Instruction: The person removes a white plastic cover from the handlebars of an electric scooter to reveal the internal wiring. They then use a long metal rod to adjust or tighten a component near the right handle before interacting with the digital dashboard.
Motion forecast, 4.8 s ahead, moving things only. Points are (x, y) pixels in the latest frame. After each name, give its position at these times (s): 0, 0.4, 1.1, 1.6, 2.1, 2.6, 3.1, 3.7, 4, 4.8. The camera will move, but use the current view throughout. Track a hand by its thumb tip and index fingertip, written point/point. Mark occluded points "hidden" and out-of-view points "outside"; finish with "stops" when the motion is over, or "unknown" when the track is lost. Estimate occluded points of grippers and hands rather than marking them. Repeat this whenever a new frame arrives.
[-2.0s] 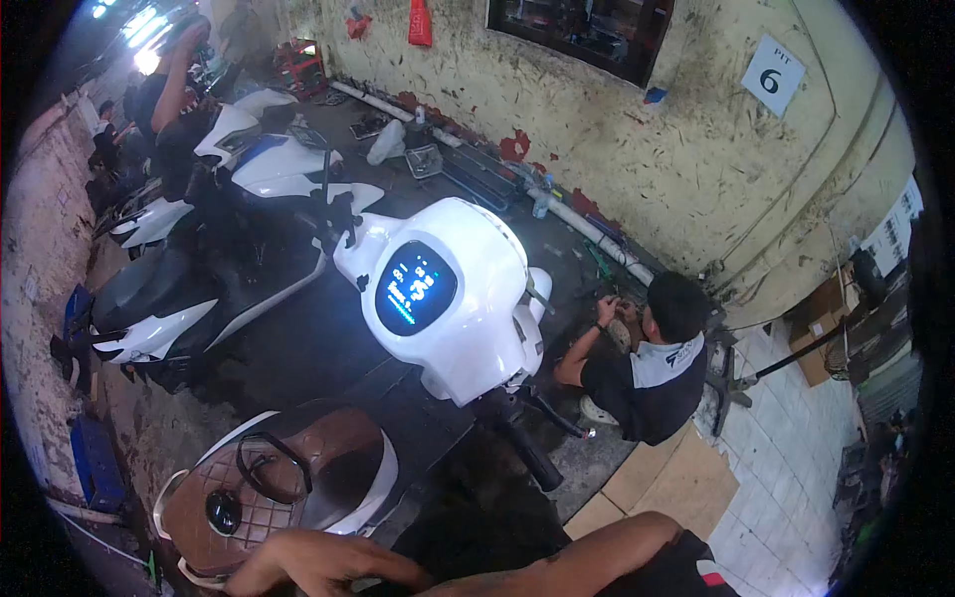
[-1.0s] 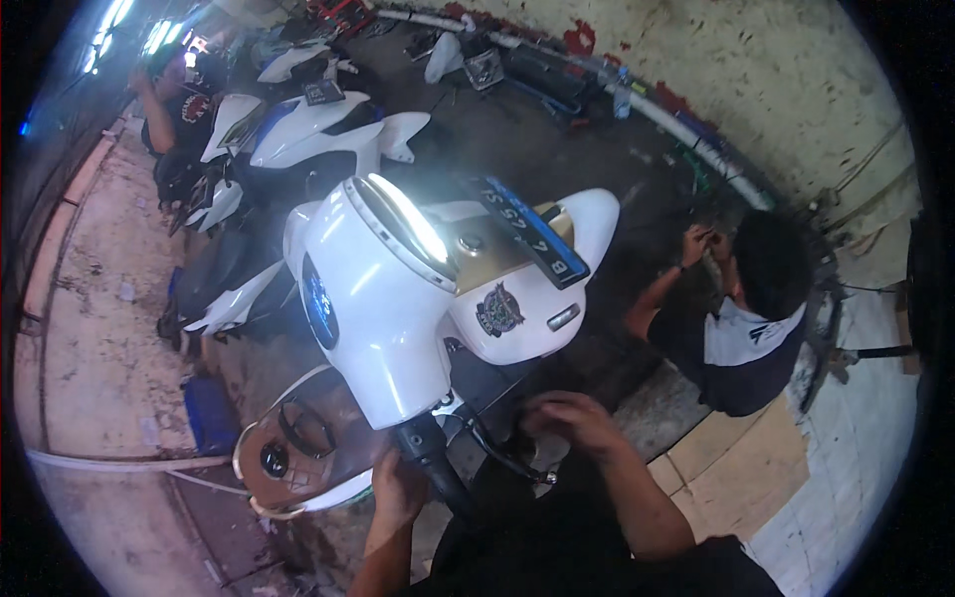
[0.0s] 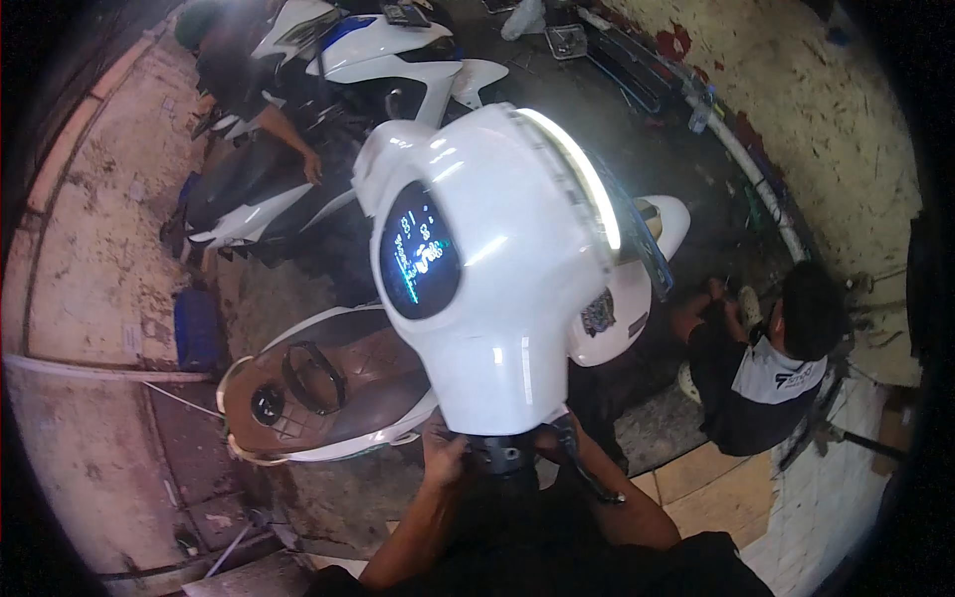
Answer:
scooter handlebar with headlight: (504, 452) (532, 439) (568, 427) (532, 422) (510, 453) stops
left hand: (469, 423)/(462, 407) (494, 421)/(486, 414) (511, 414)/(505, 410) (491, 410)/(483, 407) (460, 401)/(440, 375) (439, 273)/(415, 261) (433, 270)/(413, 255) (445, 305)/(417, 297) (448, 308)/(417, 299) (397, 270)/(416, 244)
right hand: (554, 407)/(537, 429) (568, 409)/(552, 417) (607, 379)/(599, 376) (588, 379)/(578, 368) (590, 306)/(616, 240) (512, 216)/(610, 189) (507, 214)/(620, 201) (520, 233)/(607, 239) (535, 236)/(606, 238) (510, 179)/(578, 221)

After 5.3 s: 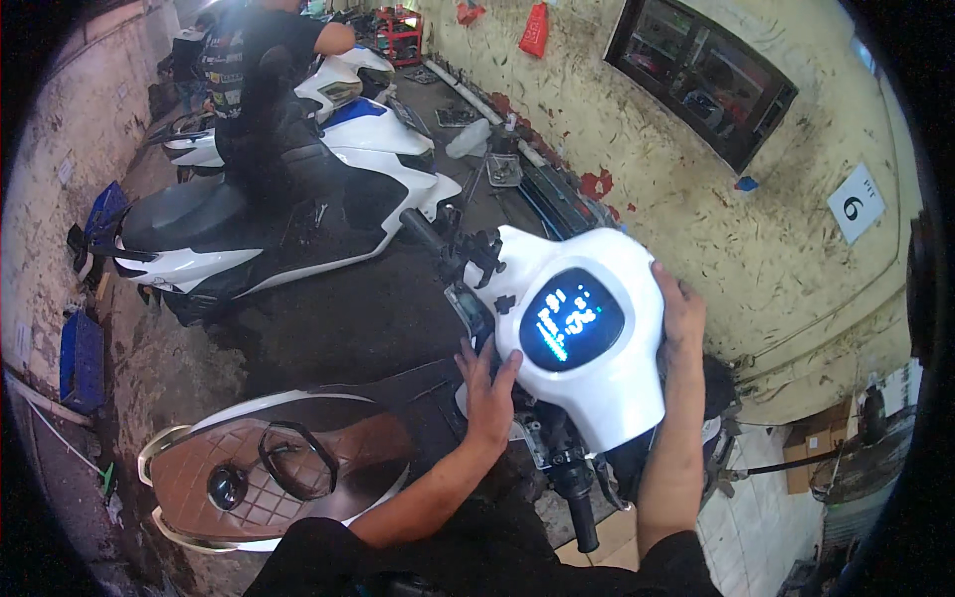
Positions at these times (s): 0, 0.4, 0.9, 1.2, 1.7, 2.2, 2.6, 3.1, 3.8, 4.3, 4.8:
white handlebar cover with digital display: (588, 328) (582, 322) (599, 328) (594, 331) (583, 377) (435, 408) (439, 391) (423, 385) stops
scooter handlebar with headlight: (555, 440) (555, 440) (555, 440) (555, 440) (555, 440) (555, 440) (555, 440) (555, 440) (530, 366) (503, 360) (513, 376)
left hand: (508, 354)/(488, 337) (482, 378)/(470, 361) (559, 419)/(557, 386) (557, 400)/(553, 371) (483, 377)/(493, 363) (399, 401)/(417, 390) (403, 377)/(422, 364) (358, 391)/(388, 377) (522, 493)/(522, 485) (475, 510)/(444, 491) (503, 493)/(493, 483)
right hand: (658, 265)/(653, 286) (657, 251)/(642, 273) (692, 275)/(669, 285) (692, 285)/(669, 300) (678, 422)/(661, 411) (463, 518)/(473, 494) (427, 452)/(430, 437) (533, 546)/(529, 529) (566, 483)/(549, 479) (533, 480)/(511, 489) (548, 482)/(524, 494)

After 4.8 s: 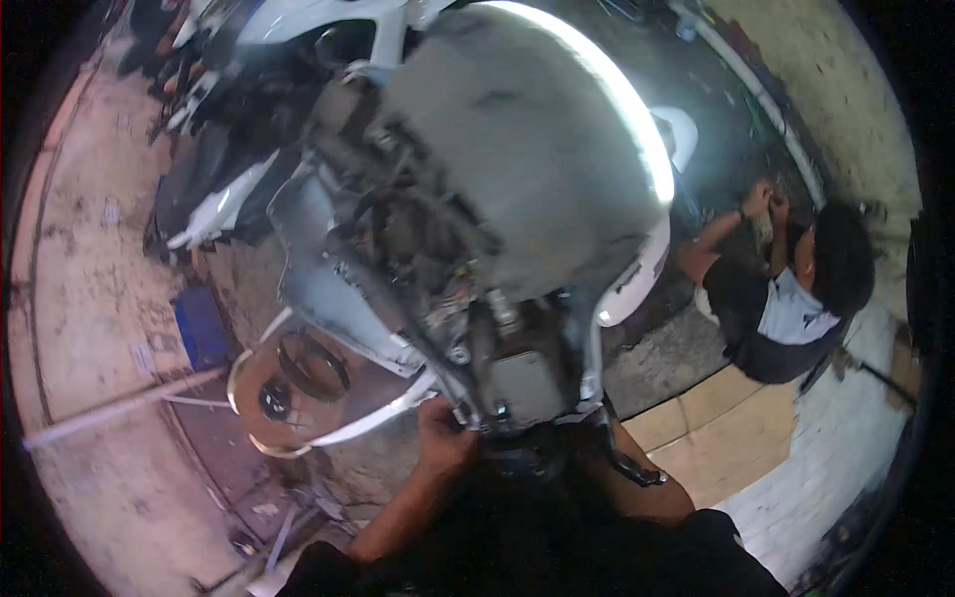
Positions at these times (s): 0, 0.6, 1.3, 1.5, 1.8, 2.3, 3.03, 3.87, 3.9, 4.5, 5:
bundle of black wires: (410, 239) (410, 239) (410, 239) (410, 239) (410, 239) (403, 261) (403, 271) (385, 225) (387, 225) (394, 232) (401, 248)
scooter handlebar with headlight: (477, 239) (536, 206) (537, 189) (536, 184) (512, 203) (523, 206) (498, 209) (475, 238) (477, 239) (475, 239) (441, 218)
left hand: (482, 416)/(474, 399) (515, 411)/(496, 376) (531, 400)/(510, 354) (536, 399)/(519, 358) (505, 408)/(495, 397) (480, 356)/(456, 350) (440, 358)/(431, 353) (418, 254)/(400, 267) (419, 257)/(399, 267) (399, 270)/(380, 263) (296, 275)/(261, 251)
right hand: (561, 400)/(538, 402) (584, 401)/(598, 384) (574, 400)/(611, 369) (573, 398)/(614, 364) (565, 401)/(608, 365) (579, 387)/(598, 362) (589, 372)/(586, 362) (538, 385)/(533, 370) (537, 384)/(532, 369) (533, 384)/(526, 365) (592, 426)/(588, 405)

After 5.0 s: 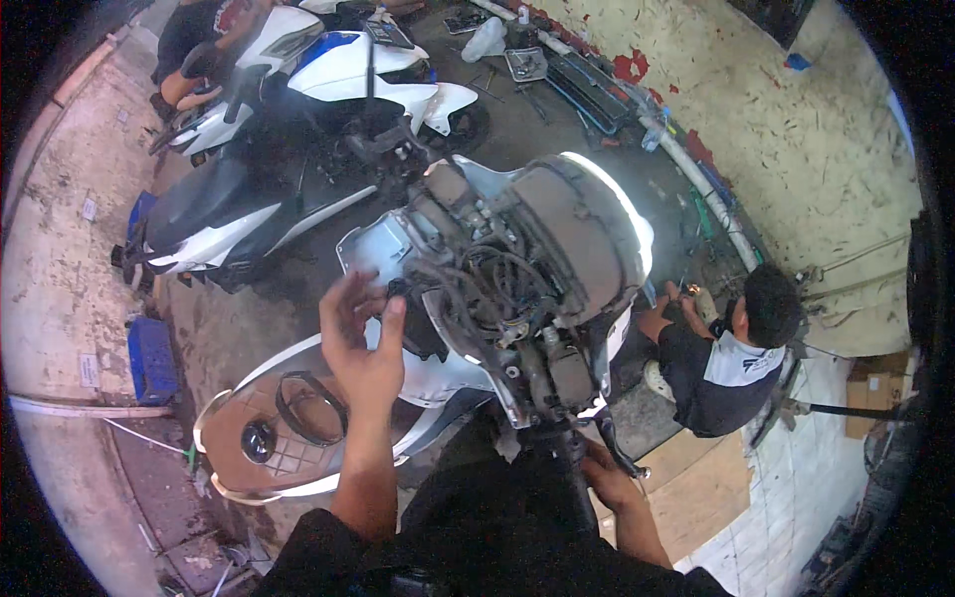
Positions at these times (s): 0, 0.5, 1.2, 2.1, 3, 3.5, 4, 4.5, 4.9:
bundle of black wires: (477, 293) (497, 291) (508, 284) (512, 272) (510, 283) (528, 292) (526, 277) stops
left hand: (398, 298)/(366, 273) (444, 278)/(435, 264) (452, 336)/(446, 295) (470, 316)/(477, 275) (507, 331)/(496, 281) (523, 314)/(504, 295) (495, 315)/(502, 299) (493, 305)/(488, 278) (489, 288)/(492, 282)
right hand: (580, 456)/(572, 442) (549, 398)/(559, 363) (522, 368)/(511, 348) (494, 327)/(507, 318) (516, 286)/(508, 251) (525, 369)/(534, 359) (511, 350)/(517, 350) (525, 360)/(532, 352) (515, 339)/(516, 291)

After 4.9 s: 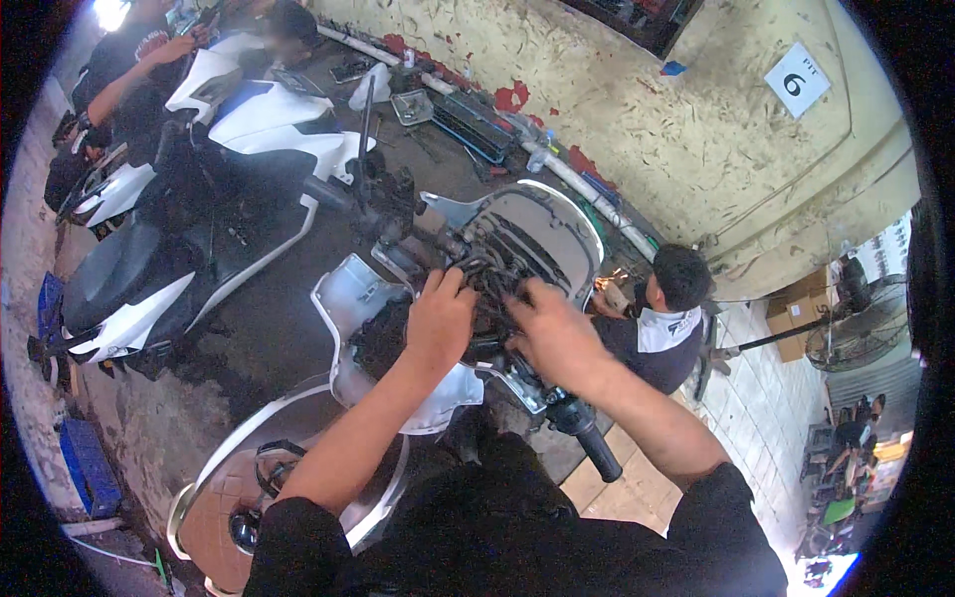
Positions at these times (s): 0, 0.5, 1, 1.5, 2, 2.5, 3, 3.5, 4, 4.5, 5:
scooter handlebar with headlight: (500, 276) (500, 276) (500, 276) (500, 276) (494, 289) (486, 290) (470, 288) (475, 291) (494, 299) (490, 295) (490, 288)
left hand: (467, 306)/(469, 300) (490, 332)/(474, 302) (484, 332)/(481, 284) (501, 336)/(501, 277) (515, 374)/(524, 326) (505, 355)/(512, 328) (492, 353)/(500, 318) (490, 354)/(508, 323) (505, 370)/(505, 355) (497, 366)/(508, 360) (515, 374)/(523, 359)
right hand: (514, 338)/(507, 298) (518, 350)/(514, 330) (532, 371)/(528, 360) (562, 396)/(564, 361) (608, 410)/(615, 383) (599, 394)/(599, 365) (586, 391)/(581, 372) (586, 392)/(583, 371) (607, 423)/(616, 407) (584, 432)/(599, 413) (608, 446)/(632, 428)

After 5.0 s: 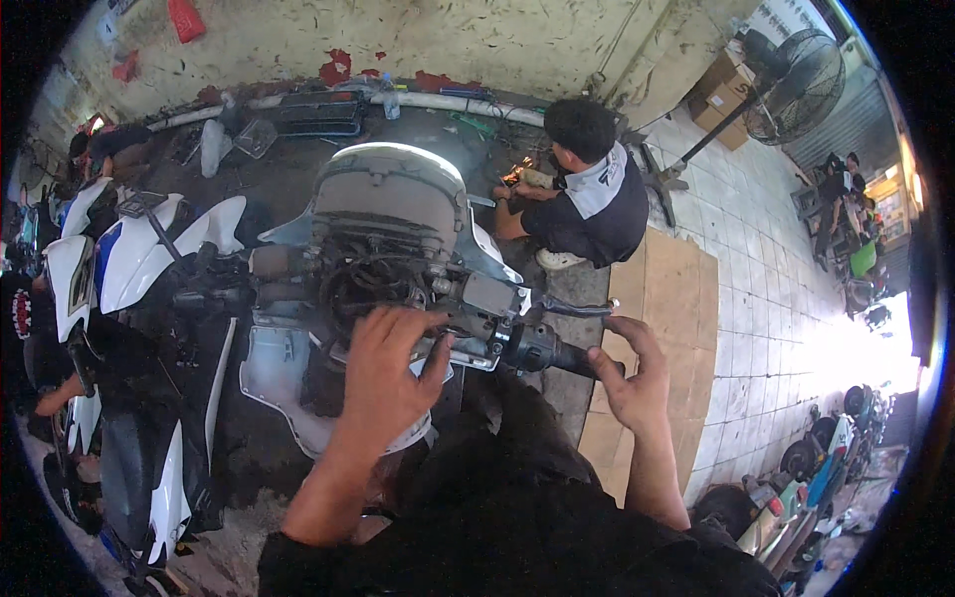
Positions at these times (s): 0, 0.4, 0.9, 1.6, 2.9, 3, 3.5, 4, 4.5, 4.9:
left hand: (445, 349)/(442, 330) (469, 356)/(484, 289) (475, 347)/(493, 292) (480, 353)/(505, 303) (465, 343)/(480, 308) (465, 342)/(479, 308) (466, 341)/(478, 305) (467, 343)/(479, 304) (477, 339)/(490, 296) (476, 340)/(490, 297)
right hand: (591, 356)/(606, 323) (578, 382)/(596, 332) (615, 303)/(607, 292) (610, 305)/(604, 298) (608, 304)/(608, 290) (605, 303)/(609, 286) (547, 375)/(565, 295) (552, 374)/(571, 297) (553, 365)/(568, 300) (560, 358)/(574, 317)

